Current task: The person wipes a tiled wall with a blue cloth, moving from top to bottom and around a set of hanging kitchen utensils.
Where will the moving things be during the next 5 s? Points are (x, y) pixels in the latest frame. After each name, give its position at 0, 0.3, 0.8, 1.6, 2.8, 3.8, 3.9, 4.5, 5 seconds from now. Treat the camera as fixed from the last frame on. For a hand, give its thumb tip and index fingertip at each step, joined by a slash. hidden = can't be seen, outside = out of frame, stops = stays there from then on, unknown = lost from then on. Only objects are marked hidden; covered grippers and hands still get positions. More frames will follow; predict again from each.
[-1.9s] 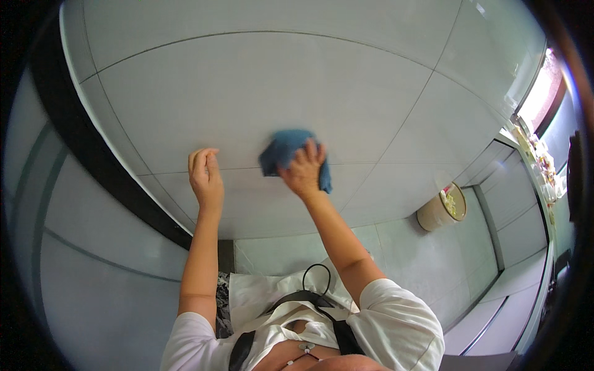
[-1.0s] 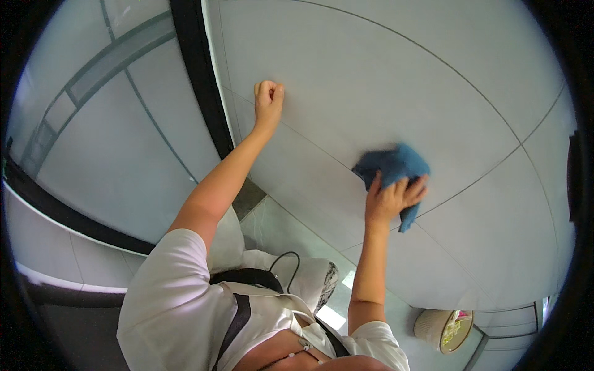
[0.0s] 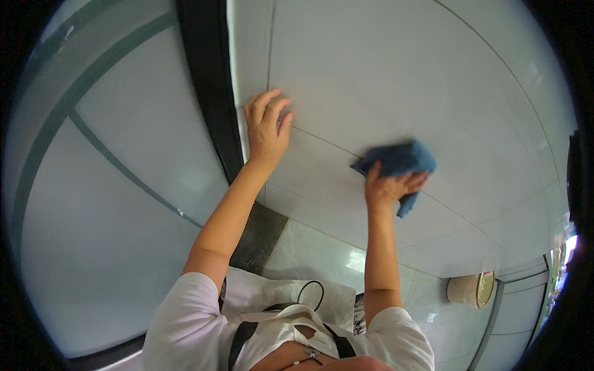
blue cloth: (399, 163) (295, 87) (266, 141) (254, 119) (271, 177) (277, 173) (274, 173) (289, 182) (258, 148)
left hand: (292, 114)/(287, 101) (223, 130)/(227, 118) (217, 157)/(217, 149) (220, 160)/(222, 153) (236, 174)/(239, 170) (246, 179)/(248, 174) (247, 179)/(250, 174) (246, 178)/(249, 173) (236, 176)/(239, 170)
right hand: (375, 160)/(402, 151) (276, 107)/(282, 86) (254, 147)/(249, 136) (241, 125)/(231, 111) (262, 178)/(258, 169) (270, 182)/(268, 172) (267, 183)/(267, 172) (287, 194)/(288, 186) (260, 162)/(260, 153)

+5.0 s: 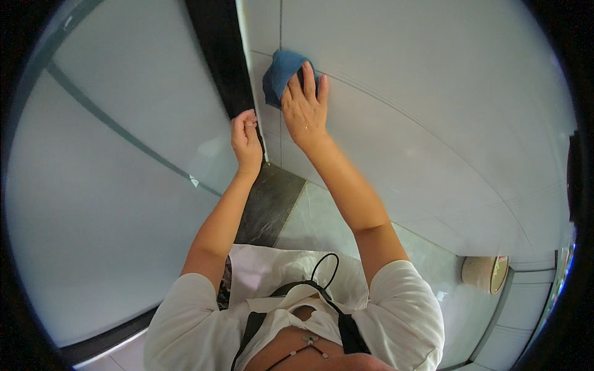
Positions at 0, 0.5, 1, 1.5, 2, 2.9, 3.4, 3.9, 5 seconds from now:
blue cloth: (288, 77) (458, 202) (377, 137) (409, 171) (285, 137) (395, 200) (308, 147) (377, 195) (480, 203)
left hand: (249, 119)/(252, 112) (260, 121)/(262, 113) (308, 110)/(314, 102) (284, 123)/(287, 117) (250, 134)/(254, 130) (298, 151)/(300, 150) (273, 138)/(275, 134) (333, 155)/(337, 153) (392, 148)/(401, 147)
right hand: (288, 98)/(290, 85) (450, 198)/(473, 199) (359, 155)/(369, 146) (393, 173)/(403, 162) (278, 147)/(279, 141) (381, 199)/(390, 192) (301, 159)/(300, 152) (372, 202)/(373, 202) (472, 200)/(487, 202)

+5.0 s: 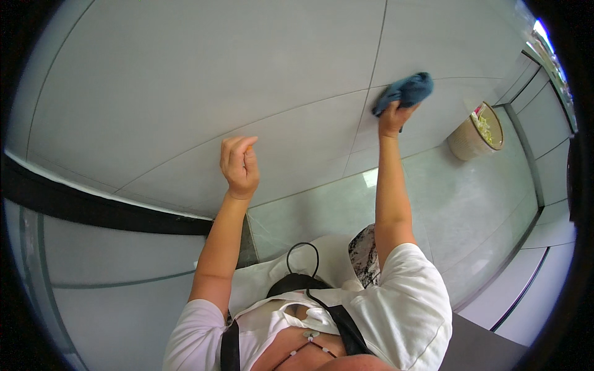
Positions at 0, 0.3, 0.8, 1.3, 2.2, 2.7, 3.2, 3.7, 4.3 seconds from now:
blue cloth: (404, 94) (330, 109) outside (351, 36) (327, 69) (322, 81) (359, 76) (445, 73) (481, 79)
left hand: (248, 146)/(253, 138) (252, 137)/(256, 129) (206, 137)/(213, 132) (137, 127)/(151, 120) (203, 98)/(204, 87) (220, 88)/(223, 78) (311, 89)/(316, 79) (378, 95)/(381, 90) (400, 81)/(404, 78)
right hand: (393, 99)/(411, 87) (322, 122)/(337, 109) (354, 9)/outside (343, 60)/(332, 45) (317, 90)/(314, 66) (322, 93)/(318, 77) (349, 90)/(351, 73) (439, 80)/(448, 67) (479, 75)/(482, 72)

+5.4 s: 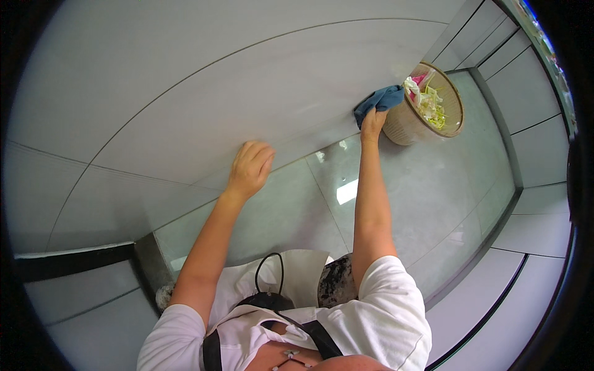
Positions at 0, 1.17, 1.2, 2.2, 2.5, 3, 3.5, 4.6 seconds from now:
blue cloth: (379, 103) (367, 71) (366, 69) (342, 52) (163, 117) (225, 127) (302, 124) (153, 184)
left hand: (270, 157)/(272, 152) (175, 185)/(176, 171) (173, 185)/(174, 171) (134, 195)/(134, 181) (122, 209)/(120, 196) (147, 205)/(149, 196) (176, 195)/(178, 187) (103, 228)/(106, 221)
right hand: (373, 101)/(384, 93) (357, 71)/(381, 61) (355, 69)/(379, 59) (325, 54)/(364, 42) (157, 146)/(153, 108) (213, 145)/(231, 122) (287, 121)/(313, 114) (158, 199)/(151, 193)

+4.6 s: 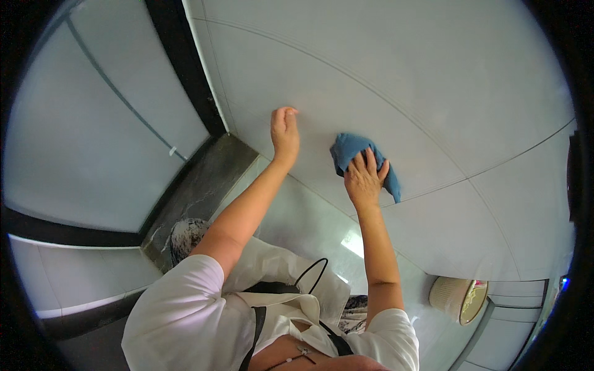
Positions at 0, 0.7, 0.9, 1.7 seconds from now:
blue cloth: (360, 160) (337, 171) (319, 154) (303, 160)
left hand: (289, 112)/(294, 113) (247, 81)/(254, 85) (234, 82)/(241, 84) (245, 106)/(246, 102)
right hand: (347, 168)/(349, 160) (326, 179)/(324, 169) (308, 162)/(305, 152) (305, 157)/(295, 148)

